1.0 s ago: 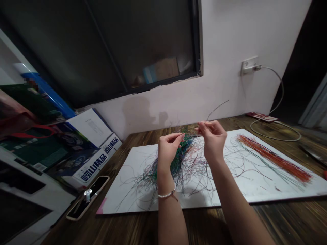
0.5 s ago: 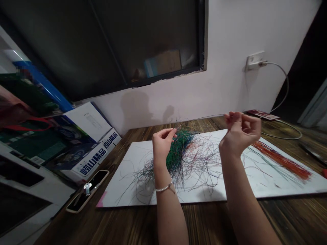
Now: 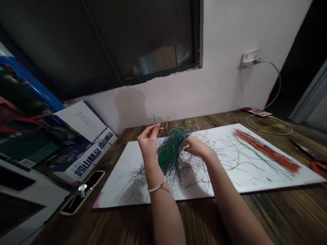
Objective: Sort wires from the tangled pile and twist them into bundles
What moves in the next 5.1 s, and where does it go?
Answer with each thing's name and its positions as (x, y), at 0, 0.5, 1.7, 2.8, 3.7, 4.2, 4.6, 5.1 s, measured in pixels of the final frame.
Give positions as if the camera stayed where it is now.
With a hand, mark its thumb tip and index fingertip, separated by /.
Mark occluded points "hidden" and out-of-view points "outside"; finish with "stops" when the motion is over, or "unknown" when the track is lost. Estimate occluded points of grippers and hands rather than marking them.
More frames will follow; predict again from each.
small bunch of green wires: (156, 127) (154, 127) (125, 135) (134, 129) (142, 126) (174, 131) (177, 129) (178, 130)
left hand: (160, 124)/(159, 125) (158, 124)/(158, 125) (131, 130)/(134, 134) (139, 126)/(139, 126) (146, 124)/(146, 125) (178, 130)/(178, 132) (181, 129)/(181, 131) (181, 131)/(181, 132)
right hand: (187, 150)/(181, 149) (173, 154)/(167, 156) (171, 151)/(165, 152) (170, 161)/(164, 163) (168, 144)/(165, 146) (180, 126)/(180, 126) (182, 125)/(182, 125) (183, 125)/(183, 125)

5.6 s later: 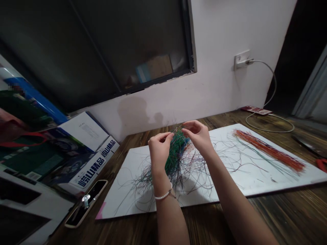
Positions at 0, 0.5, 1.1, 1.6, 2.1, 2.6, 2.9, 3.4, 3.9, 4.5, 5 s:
left hand: (174, 134)/(173, 134) (174, 131)/(173, 131) (178, 133)/(179, 132) (180, 133)/(181, 132) (182, 134)/(182, 132) (180, 133)/(180, 132) (181, 133)/(181, 132) (179, 133)/(180, 131) stops
right hand: (182, 130)/(183, 126) (180, 130)/(180, 130) (180, 130)/(181, 129) (181, 129)/(182, 128) (181, 128)/(181, 127) (181, 129)/(181, 126) (180, 130)/(181, 128) (181, 132)/(177, 119) (180, 135)/(173, 119) (180, 135)/(171, 122) (180, 133)/(174, 120)

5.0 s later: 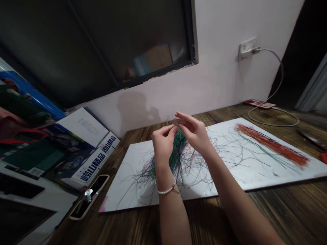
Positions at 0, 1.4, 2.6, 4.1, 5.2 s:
small bunch of green wires: (175, 126) (172, 130) (98, 165) (104, 155) (104, 162)
left hand: (178, 127)/(178, 125) (174, 127)/(177, 132) (84, 156)/(96, 153) (96, 148)/(107, 144) (92, 151)/(103, 148)
right hand: (180, 127)/(174, 115) (184, 122)/(185, 119) (169, 164)/(165, 166) (167, 159)/(161, 162) (162, 157)/(160, 159)

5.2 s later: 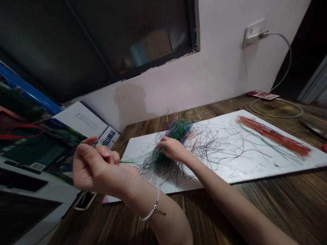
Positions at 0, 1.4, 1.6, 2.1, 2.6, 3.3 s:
small bunch of green wires: (100, 155) (156, 128) (159, 129) (159, 131) (153, 128) (112, 131)
left hand: (85, 144)/(98, 140) (159, 123)/(162, 124) (164, 126)/(165, 126) (164, 129)/(163, 128) (156, 123)/(158, 125) (116, 129)/(119, 128)
right hand: (162, 150)/(159, 152) (164, 136)/(161, 139) (162, 137)/(162, 139) (162, 138)/(161, 140) (156, 140)/(157, 138) (165, 137)/(166, 142)

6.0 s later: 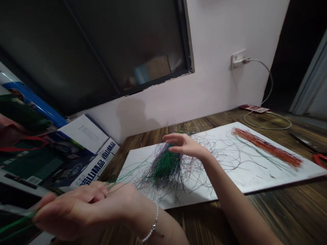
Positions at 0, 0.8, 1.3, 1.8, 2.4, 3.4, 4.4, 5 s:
small bunch of green wires: hidden (149, 131) (147, 132) (133, 140) (108, 153) (126, 147) (191, 128) (200, 130)
right hand: (169, 150)/(163, 138) (184, 141)/(176, 140) (181, 154)/(179, 155) (183, 199)/(176, 196) (180, 195)/(179, 199) (189, 173)/(187, 174) (212, 132)/(205, 112) (211, 135)/(211, 103)

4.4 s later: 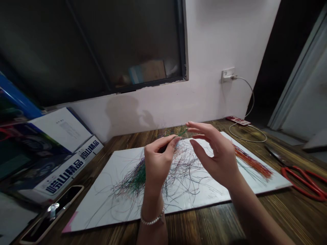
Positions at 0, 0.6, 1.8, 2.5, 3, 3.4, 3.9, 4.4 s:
small bunch of green wires: (176, 137) (184, 140) (189, 144) (190, 141) (190, 139) (193, 138) (196, 139) (200, 144)
left hand: (179, 139)/(179, 137) (186, 143)/(186, 141) (193, 147)/(197, 145) (191, 141)/(195, 145) (190, 141)/(193, 144) (191, 144)/(193, 145) (194, 146)/(198, 143) (196, 149)/(200, 143)
right hand: (195, 143)/(189, 124) (194, 147)/(195, 117) (193, 145)/(191, 142) (197, 140)/(197, 138) (195, 136)/(197, 133) (195, 137)/(189, 129) (197, 139)/(198, 134) (203, 142)/(207, 141)

